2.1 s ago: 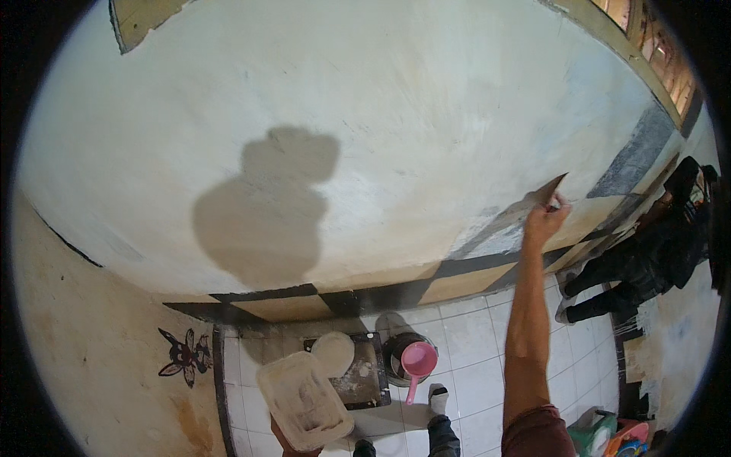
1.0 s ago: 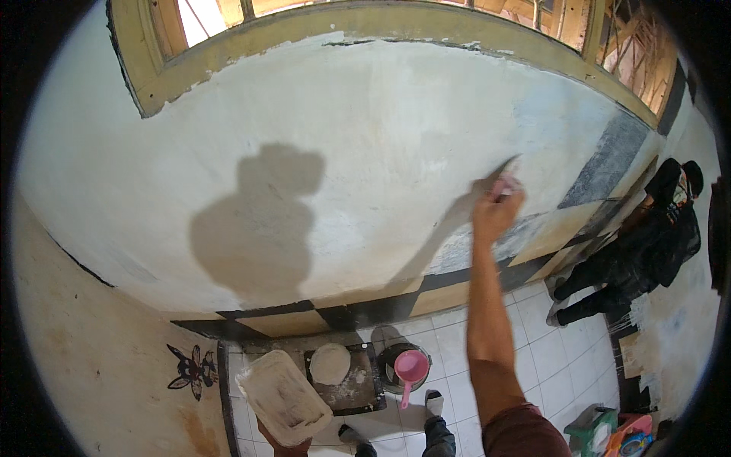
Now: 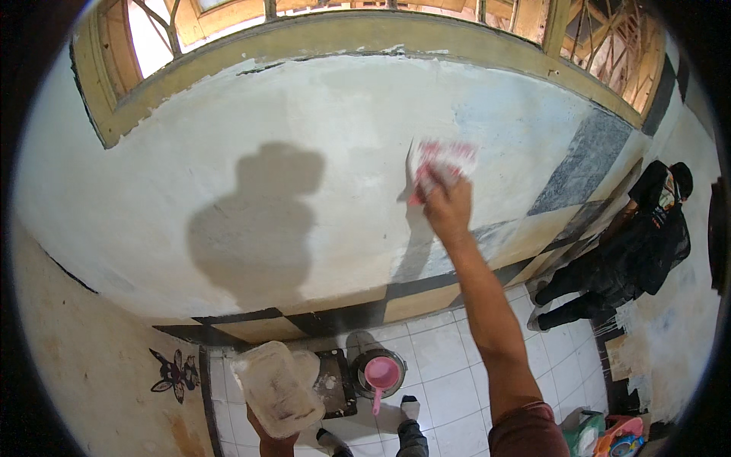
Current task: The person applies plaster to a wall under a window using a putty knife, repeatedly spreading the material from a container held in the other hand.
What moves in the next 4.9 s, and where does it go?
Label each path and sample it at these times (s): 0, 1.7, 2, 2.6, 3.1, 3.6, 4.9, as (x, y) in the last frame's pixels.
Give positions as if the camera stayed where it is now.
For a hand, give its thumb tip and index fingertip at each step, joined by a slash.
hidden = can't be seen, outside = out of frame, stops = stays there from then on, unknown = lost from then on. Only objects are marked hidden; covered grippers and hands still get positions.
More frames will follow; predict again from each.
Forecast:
red plastic putty scraper: (441, 167) (554, 124) (351, 150) (383, 197) (419, 139) (503, 117) (405, 148)
rectangular plastic plaster container: (278, 390) (282, 406) (275, 406) (268, 402) (276, 404) (300, 396) (273, 409)
left hand: (290, 405)/(258, 375) (317, 428)/(264, 391) (327, 432)/(262, 394) (230, 411)/(251, 380) (266, 416)/(263, 381) (300, 413)/(283, 377) (276, 424)/(257, 392)
right hand: (423, 210)/(419, 193) (530, 134)/(537, 131) (340, 167)/(349, 149) (386, 228)/(370, 213) (418, 180)/(407, 157) (489, 146)/(493, 127) (387, 195)/(383, 177)

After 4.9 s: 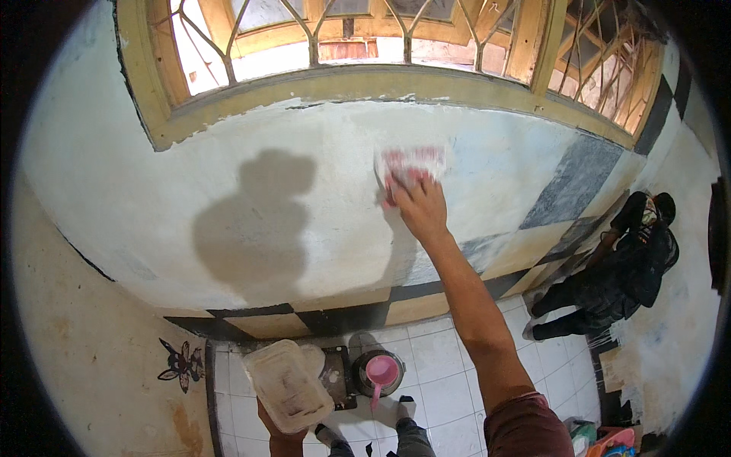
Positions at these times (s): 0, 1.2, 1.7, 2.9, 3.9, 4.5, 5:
red plastic putty scraper: (409, 171) (471, 198) (454, 199) (326, 259) (382, 277) (397, 323) (354, 350)
rectangular plastic plaster container: (288, 386) (313, 377) (318, 377) (299, 386) (293, 388) (303, 374) (305, 355)
left hand: (290, 398)/(273, 372) (300, 387)/(301, 358) (294, 385)/(306, 358) (309, 400)/(288, 373) (259, 390)/(280, 368) (271, 369)/(295, 350) (263, 354)/(290, 333)
right hand: (393, 209)/(390, 194) (467, 223)/(466, 206) (451, 221)/(448, 205) (327, 274)/(323, 270) (396, 284)/(399, 268) (418, 335)/(417, 316) (365, 345)/(367, 332)

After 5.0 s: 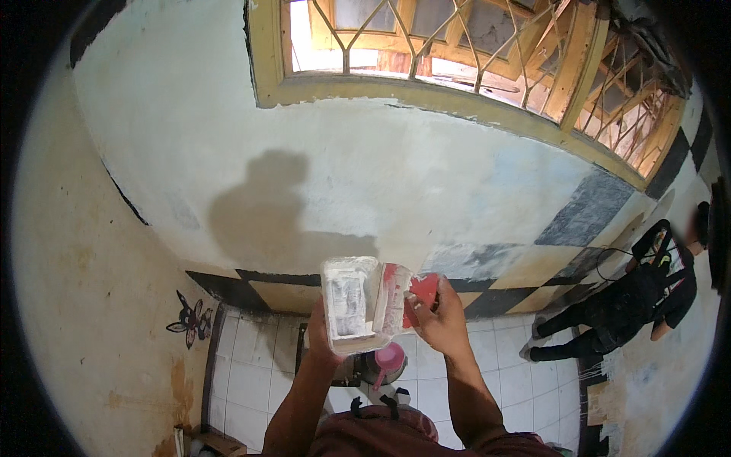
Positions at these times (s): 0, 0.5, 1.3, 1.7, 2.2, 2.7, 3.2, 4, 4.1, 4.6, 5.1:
red plastic putty scraper: (405, 299) (399, 303) (384, 299) (377, 303) (387, 299) (417, 293) (477, 210) (437, 172) (450, 173) (407, 140) (433, 140)
rectangular plastic plaster container: (356, 304) (370, 302) (376, 307) (374, 310) (371, 311) (371, 305) (358, 308) (307, 323) (311, 322) (304, 323) (318, 324)
left hand: (319, 297)/(347, 283) (341, 286)/(368, 281) (348, 290)/(376, 287) (346, 290)/(374, 287) (345, 291)/(374, 289) (341, 297)/(369, 287) (336, 298)/(354, 289) (283, 331)/(297, 308) (284, 322)/(304, 306) (290, 340)/(298, 311) (288, 322)/(309, 308)
right hand: (416, 296)/(418, 286) (406, 302)/(410, 294) (391, 293)/(389, 284) (387, 301)/(382, 284) (405, 294)/(401, 284) (432, 297)/(425, 288) (467, 214)/(478, 206) (423, 190)/(427, 179) (437, 195)/(440, 187) (399, 176)/(398, 154) (435, 179)/(426, 164)

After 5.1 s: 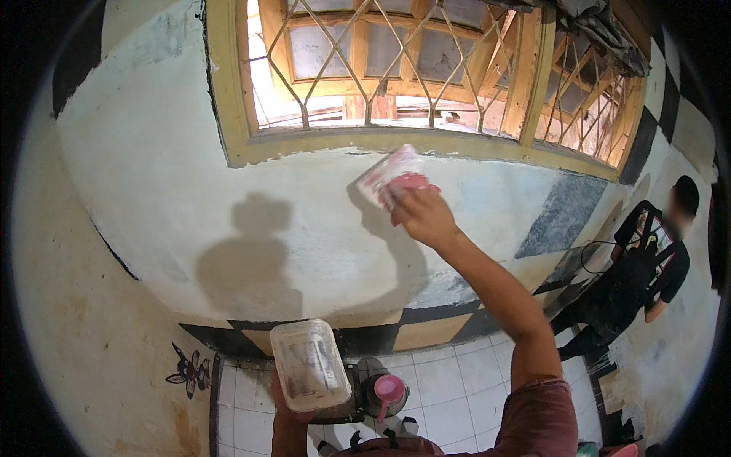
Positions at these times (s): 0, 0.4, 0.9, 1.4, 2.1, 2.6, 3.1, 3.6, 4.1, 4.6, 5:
red plastic putty scraper: (396, 181) (417, 198) (456, 184) (402, 176) (481, 201) (462, 194) (476, 193) (489, 208) (486, 179) (480, 207) (467, 214)
rectangular plastic plaster container: (310, 366) (311, 368) (305, 371) (285, 378) (288, 375) (309, 365) (322, 359) (326, 358) (316, 366) (307, 363) (340, 357)
left hand: (281, 366)/(300, 352) (280, 367)/(301, 353) (291, 379)/(299, 357) (259, 379)/(274, 362) (277, 384)/(278, 358) (319, 379)/(297, 349) (292, 358)/(311, 342) (323, 368)/(317, 342) (314, 373)/(304, 351) (322, 382)/(304, 351) (317, 355)/(328, 337)
right hand: (403, 217)/(392, 204) (423, 217)/(412, 197) (446, 196)/(452, 193) (390, 190)/(401, 177) (463, 208)/(474, 200) (456, 212)/(455, 196) (466, 208)/(466, 194) (489, 226)/(491, 207) (478, 188)/(487, 184) (475, 224)/(478, 210) (459, 230)/(456, 220)

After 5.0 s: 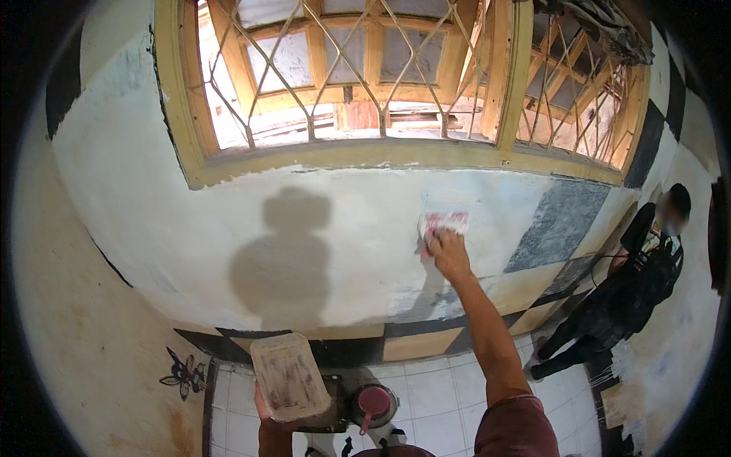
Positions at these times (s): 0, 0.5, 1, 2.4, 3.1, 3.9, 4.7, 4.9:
red plastic putty scraper: (443, 227) (515, 202) (375, 236) (399, 235) (524, 224) (448, 248) (375, 264) (422, 285)
rectangular plastic plaster container: (290, 377) (308, 382) (283, 377) (281, 384) (300, 382) (279, 389) (281, 390) (285, 390)
left hand: (265, 374)/(282, 356) (277, 380)/(302, 361) (301, 389)/(276, 360) (261, 387)/(272, 366) (292, 387)/(292, 364) (285, 404)/(269, 376) (275, 394)/(274, 371) (275, 394)/(277, 371)
right hand: (435, 245)/(431, 234) (506, 210)/(517, 202) (365, 258)/(370, 239) (387, 259)/(386, 247) (515, 232)/(519, 229) (454, 253)/(463, 242) (380, 270)/(384, 263) (428, 275)/(430, 275)

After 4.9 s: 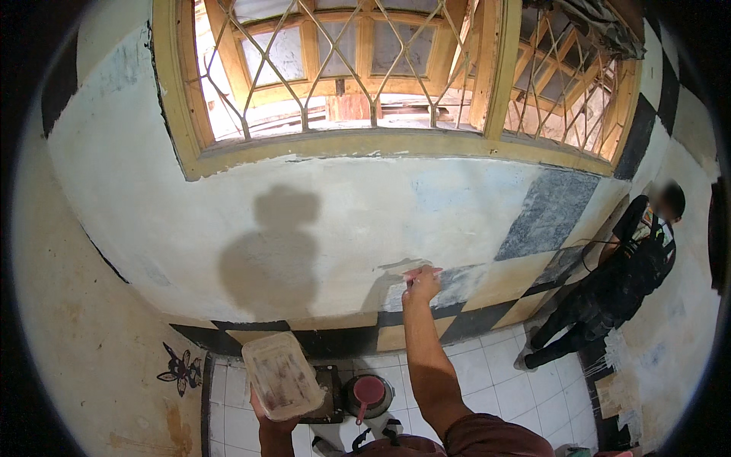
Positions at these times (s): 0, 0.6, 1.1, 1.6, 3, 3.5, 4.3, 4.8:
red plastic putty scraper: (413, 272) (437, 205) (429, 277) (470, 162) (408, 191) (498, 214) (494, 196) (428, 252)
rectangular plastic plaster container: (282, 376) (289, 377) (297, 376) (291, 377) (288, 378) (295, 375) (281, 374) (295, 370)
left hand: (273, 379)/(274, 358) (283, 385)/(283, 359) (281, 381)/(288, 361) (276, 379)/(286, 360) (291, 386)/(283, 361) (289, 380)/(288, 357) (260, 378)/(272, 358) (272, 374)/(284, 355)
right hand: (419, 262)/(422, 263) (429, 234)/(431, 227) (430, 272)/(432, 272) (452, 183)/(455, 183) (398, 200)/(397, 195) (484, 219)/(484, 222) (472, 202)/(474, 198) (426, 253)/(427, 254)

